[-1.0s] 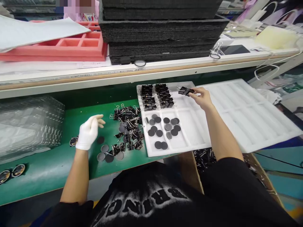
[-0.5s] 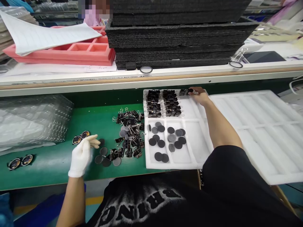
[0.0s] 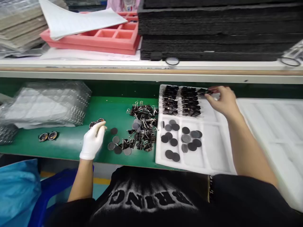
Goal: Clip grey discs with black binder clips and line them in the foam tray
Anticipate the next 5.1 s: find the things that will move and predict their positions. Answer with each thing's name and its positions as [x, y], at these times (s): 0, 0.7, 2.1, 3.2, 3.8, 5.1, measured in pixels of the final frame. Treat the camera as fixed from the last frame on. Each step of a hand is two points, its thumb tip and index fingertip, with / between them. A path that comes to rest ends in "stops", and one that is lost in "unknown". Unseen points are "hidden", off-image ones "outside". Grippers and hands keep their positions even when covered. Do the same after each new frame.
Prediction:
round black and gold watch case: [101, 122] [106, 118] [126, 123] [140, 129] [147, 126] [143, 127]
grey disc: hidden [175, 123] [128, 122] [141, 127] [148, 125] [143, 125]
black binder clip: hidden hidden hidden [137, 121] [140, 128] [140, 126]
left hand: [103, 127]/[106, 122] [106, 122]/[105, 119] [131, 122]/[127, 119] [135, 123]/[133, 122] [136, 134]/[124, 137] [130, 126]/[130, 123]
right hand: [203, 96]/[205, 91] [170, 122]/[173, 121] [124, 124]/[129, 116] [137, 129]/[139, 124] [143, 128]/[142, 123] [138, 135]/[138, 126]

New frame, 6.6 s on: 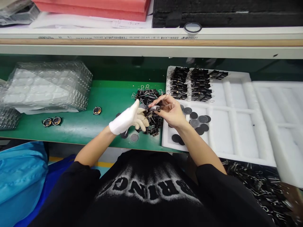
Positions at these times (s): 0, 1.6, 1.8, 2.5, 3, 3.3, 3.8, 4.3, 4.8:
round black and gold watch case: [97, 111] [97, 111] [97, 111] [99, 110] [138, 111] [160, 118] [160, 123] [167, 119] [149, 122]
grey disc: [156, 108] hidden [229, 77] [221, 79] stops
black binder clip: [147, 113] hidden [221, 78] hidden hidden hidden hidden hidden hidden
grey disc: hidden hidden hidden [204, 116] [200, 107] [175, 117] [161, 122] [167, 118] [149, 121]
black binder clip: hidden hidden hidden hidden hidden hidden hidden [136, 95] [142, 115]
left hand: [147, 104]/[147, 119] [105, 126]/[105, 118] [106, 125]/[105, 118] [105, 112]/[99, 106] [143, 116]/[130, 90] [166, 124]/[159, 94] [168, 128]/[166, 109] [134, 91]/[128, 96] [139, 114]/[132, 120]

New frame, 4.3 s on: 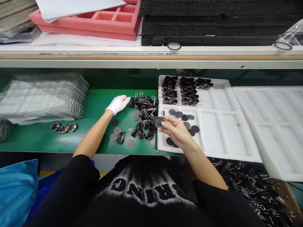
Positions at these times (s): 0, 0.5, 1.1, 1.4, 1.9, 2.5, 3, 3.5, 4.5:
round black and gold watch case: [160, 123] [142, 126] [151, 119] [149, 123] [154, 120] [156, 119] [149, 133] [150, 137] [157, 130]
grey disc: [160, 122] [142, 125] [151, 118] [149, 122] [154, 119] [156, 118] [149, 132] [150, 136] [157, 129]
black binder clip: [131, 102] [137, 120] [139, 124] [142, 125] [148, 121] [154, 125] [145, 136] [148, 141] [161, 129]
black binder clip: [122, 135] [122, 135] [122, 135] [122, 135] [122, 135] [121, 129] [142, 125] [144, 129] [148, 132]
left hand: [129, 98]/[124, 103] [134, 120]/[127, 126] [134, 128]/[124, 134] [136, 130]/[125, 137] [130, 124]/[127, 133] [124, 127]/[122, 127] [141, 126]/[141, 121] [142, 135]/[133, 137] [146, 138]/[142, 136]
right hand: [161, 122]/[161, 120] [142, 127]/[141, 122] [152, 121]/[152, 117] [149, 123]/[149, 117] [154, 118]/[154, 117] [156, 117]/[153, 117] [147, 135]/[144, 130] [150, 138]/[146, 134] [153, 135]/[150, 129]

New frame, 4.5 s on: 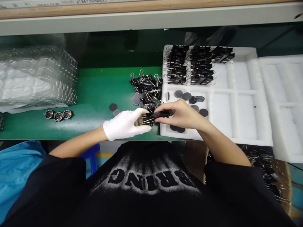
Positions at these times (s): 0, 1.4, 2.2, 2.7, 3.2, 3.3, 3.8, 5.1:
grey disc: [160, 114] [192, 91] [232, 58] [225, 63] stops
black binder clip: [165, 114] [192, 90] hidden hidden hidden hidden hidden hidden
black binder clip: [150, 118] [185, 91] hidden hidden hidden hidden hidden hidden
round black and gold watch case: [68, 114] [68, 114] [68, 114] [68, 114] [68, 114] [67, 116] [103, 98] [93, 95]
round black and gold watch case: [50, 114] [50, 114] [50, 114] [50, 114] [44, 116] [51, 114] hidden [138, 105]
grey disc: hidden hidden hidden hidden [192, 104] [192, 104] [193, 95] [141, 103]
left hand: [148, 125]/[142, 122] [177, 110]/[172, 100] [133, 113]/[142, 109] [99, 113]/[98, 105] [49, 113]/[45, 112] [58, 112]/[54, 110] [101, 103]/[101, 99] [141, 105]/[136, 101]
right hand: [155, 121]/[152, 115] [179, 99]/[181, 105] [228, 59]/[223, 55] [213, 79]/[215, 77] [196, 103]/[194, 101] [197, 105]/[196, 102] [193, 94]/[192, 89] [140, 106]/[147, 101]

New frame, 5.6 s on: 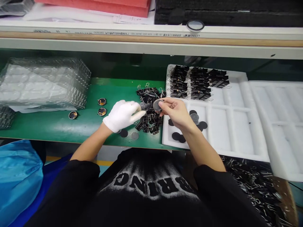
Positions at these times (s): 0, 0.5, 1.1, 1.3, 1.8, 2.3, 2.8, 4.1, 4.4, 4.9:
round black and gold watch case: [158, 106] [159, 111] [166, 114] [171, 104] [166, 109] [183, 98] [161, 103] [121, 98] [121, 98] hidden
grey disc: [158, 105] [155, 112] [156, 119] [162, 108] [160, 110] [175, 99] [158, 102] [126, 97] [127, 97] [138, 91]
black binder clip: [143, 108] [145, 111] [148, 115] [150, 113] [152, 112] [172, 108] [161, 109] hidden hidden [143, 94]
black binder clip: hidden hidden hidden hidden hidden [141, 93] [129, 97] [123, 98] [123, 98] [134, 92]
left hand: [146, 115]/[138, 113] [139, 110]/[134, 119] [146, 120]/[139, 122] [143, 117]/[139, 121] [146, 116]/[141, 122] [142, 96]/[135, 101] [127, 95]/[123, 102] [121, 79]/[117, 81] [120, 79]/[117, 81] [121, 75]/[122, 94]
right hand: [155, 102]/[154, 103] [154, 112]/[152, 110] [156, 120]/[154, 117] [160, 107]/[158, 106] [157, 112]/[157, 108] [172, 97]/[169, 100] [155, 101]/[152, 97] [124, 101]/[128, 98] [124, 101]/[127, 97] [127, 87]/[134, 93]

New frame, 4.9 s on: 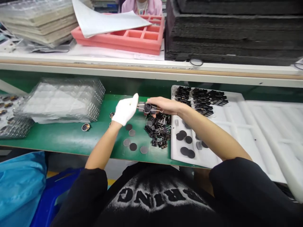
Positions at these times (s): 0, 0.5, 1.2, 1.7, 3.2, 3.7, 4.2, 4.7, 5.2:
round black and gold watch case: [131, 113] [131, 113] [131, 113] [131, 113] [131, 113] [134, 109] [149, 115] [167, 107] [180, 105]
grey disc: [152, 108] [239, 104] [228, 103] [223, 107] stops
grey disc: hidden hidden hidden hidden [151, 121] [150, 117] [152, 123] [163, 114] [164, 116]
black binder clip: hidden hidden hidden hidden hidden hidden [150, 108] [150, 108] [130, 112]
left hand: [137, 95]/[136, 110] [147, 134]/[153, 135] [139, 136]/[146, 136] [125, 136]/[130, 131] [128, 116]/[122, 110] [141, 113]/[136, 110] [153, 128]/[153, 115] [151, 102]/[148, 101] [130, 107]/[128, 113]
right hand: [143, 104]/[147, 109] [227, 106]/[225, 103] [222, 104]/[221, 102] [211, 119]/[210, 117] [150, 120]/[153, 119] [150, 117]/[152, 117] [149, 126]/[150, 120] [160, 114]/[161, 115] [162, 114]/[161, 111]

